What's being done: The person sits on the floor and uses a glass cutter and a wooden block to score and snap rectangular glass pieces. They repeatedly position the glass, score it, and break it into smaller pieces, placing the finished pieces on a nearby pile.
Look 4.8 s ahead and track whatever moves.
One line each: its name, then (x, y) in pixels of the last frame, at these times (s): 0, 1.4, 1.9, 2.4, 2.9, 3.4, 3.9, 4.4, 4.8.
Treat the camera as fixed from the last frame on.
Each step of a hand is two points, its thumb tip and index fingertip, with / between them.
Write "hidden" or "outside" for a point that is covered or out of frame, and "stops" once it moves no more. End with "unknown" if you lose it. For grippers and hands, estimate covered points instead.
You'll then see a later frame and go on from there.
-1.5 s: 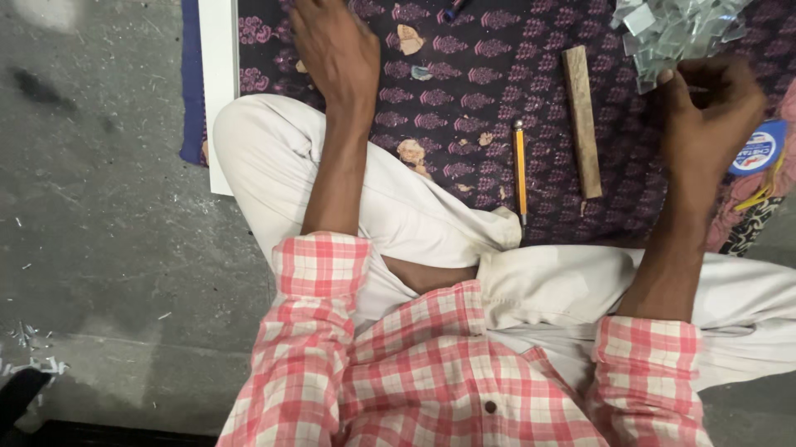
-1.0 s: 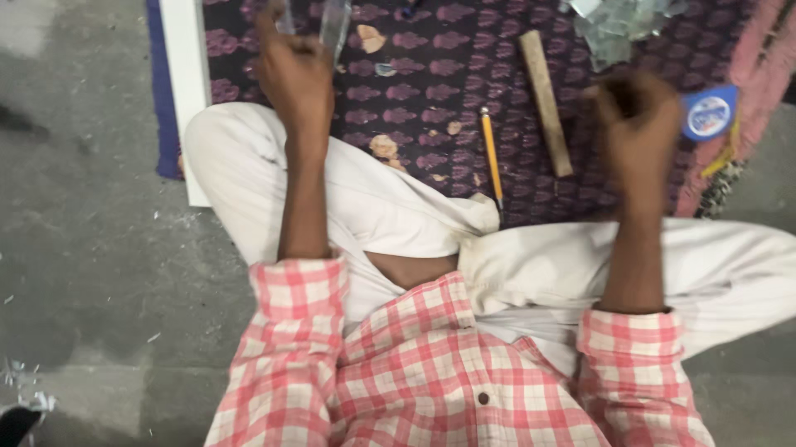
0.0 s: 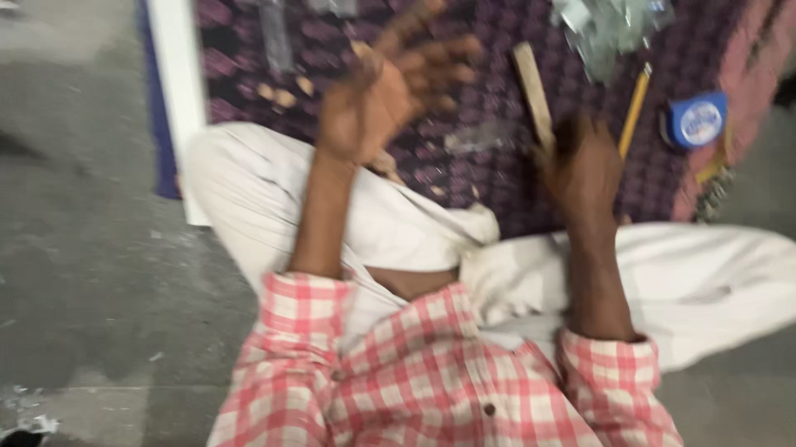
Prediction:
long wooden block: (536, 106) (394, 134) (305, 194) (304, 193) (348, 131) (370, 142) (382, 151) (389, 144) (386, 61)
clear rectangular glass strip: (480, 138) (480, 138) (480, 138) (480, 138) (480, 138) (480, 138) (456, 121) (468, 113) (478, 107)
left hand: (379, 54)/(432, 9) (362, 15)/(374, 36) (367, 21)/(373, 39) (373, 21)/(374, 38) (415, 86)/(410, 85) (410, 76)/(399, 78) (411, 73)/(406, 69) (428, 96)/(428, 82) (420, 62)/(422, 62)
right hand: (539, 139)/(563, 128) (440, 124)/(457, 109) (470, 117)/(461, 84) (483, 105)/(469, 81) (490, 94)/(486, 54) (490, 115)/(496, 109) (467, 138)/(477, 111) (422, 123)/(430, 92) (466, 115)/(481, 95)

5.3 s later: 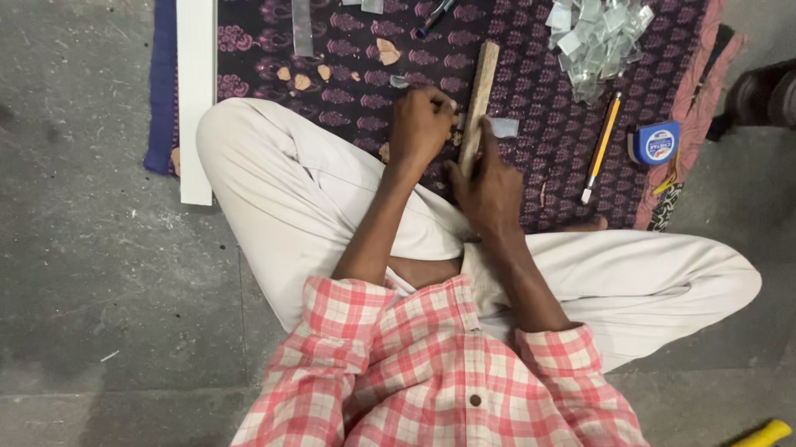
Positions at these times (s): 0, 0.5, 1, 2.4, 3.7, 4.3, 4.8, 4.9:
yellow-handled glass cutter: (603, 147) (603, 147) (603, 147) (632, 129) (584, 134) (552, 69) (534, 65) (527, 72)
long wooden block: (478, 109) (470, 114) (470, 111) (474, 120) (470, 123) (471, 128) (474, 105) (474, 104)
left hand: (450, 104)/(451, 108) (450, 110)/(448, 111) (450, 108)/(447, 109) (467, 172)/(484, 92) (462, 168)/(478, 89) (464, 163)/(478, 92) (457, 149)/(480, 86) (458, 143)/(480, 85)
right hand: (448, 164)/(488, 117) (445, 174)/(474, 122) (445, 176)/(473, 125) (602, 146)/(612, 158) (535, 162)/(533, 144) (488, 130)/(489, 118) (486, 133)/(491, 115) (483, 135)/(489, 118)

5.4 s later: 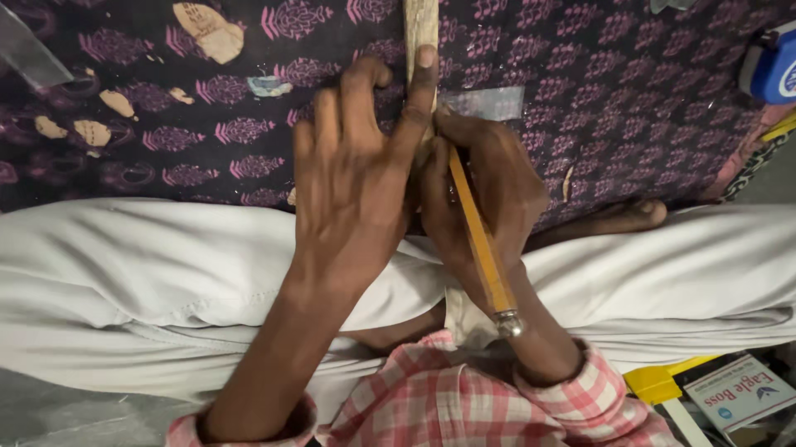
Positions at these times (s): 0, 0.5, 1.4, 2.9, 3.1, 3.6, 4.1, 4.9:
yellow-handled glass cutter: (478, 230) (485, 209) (520, 252) (526, 226) (513, 232) (503, 231) (503, 239) (502, 238)
long wooden block: (423, 75) (416, 79) (458, 120) (448, 141) (450, 140) (448, 143) (450, 145) (444, 149)
left hand: (388, 145)/(430, 50) (389, 154)/(423, 54) (448, 185)/(460, 71) (438, 190)/(450, 88) (421, 187)/(452, 87) (390, 170)/(438, 101) (419, 183)/(450, 95) (404, 173)/(437, 110)
right hand: (441, 138)/(445, 123) (433, 127)/(439, 130) (476, 193)/(479, 182) (475, 158)/(485, 139) (473, 154)/(481, 133) (480, 157)/(478, 137) (474, 155)/(478, 140) (470, 156)/(472, 142)

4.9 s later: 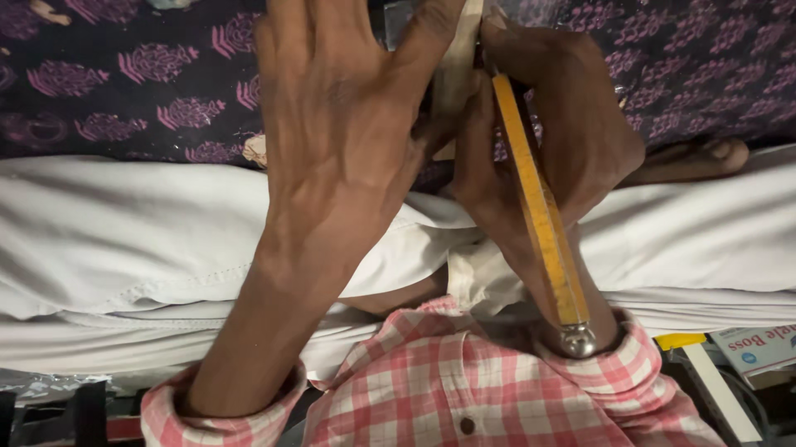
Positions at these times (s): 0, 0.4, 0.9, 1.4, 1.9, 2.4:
yellow-handled glass cutter: (535, 199) (560, 188) (566, 216) (622, 195) (625, 181) (628, 183)
long wooden block: (456, 60) (453, 60) (465, 23) (480, 46) (484, 49) (489, 61)
left hand: (401, 98)/outside (383, 97)/outside (436, 117)/outside (460, 119)/outside (460, 116)/outside (463, 108)/outside
right hand: (496, 70)/(500, 45) (490, 56)/(505, 28) (510, 94)/(527, 62) (546, 94)/(588, 70) (550, 74)/(588, 62) (542, 73)/(580, 63)

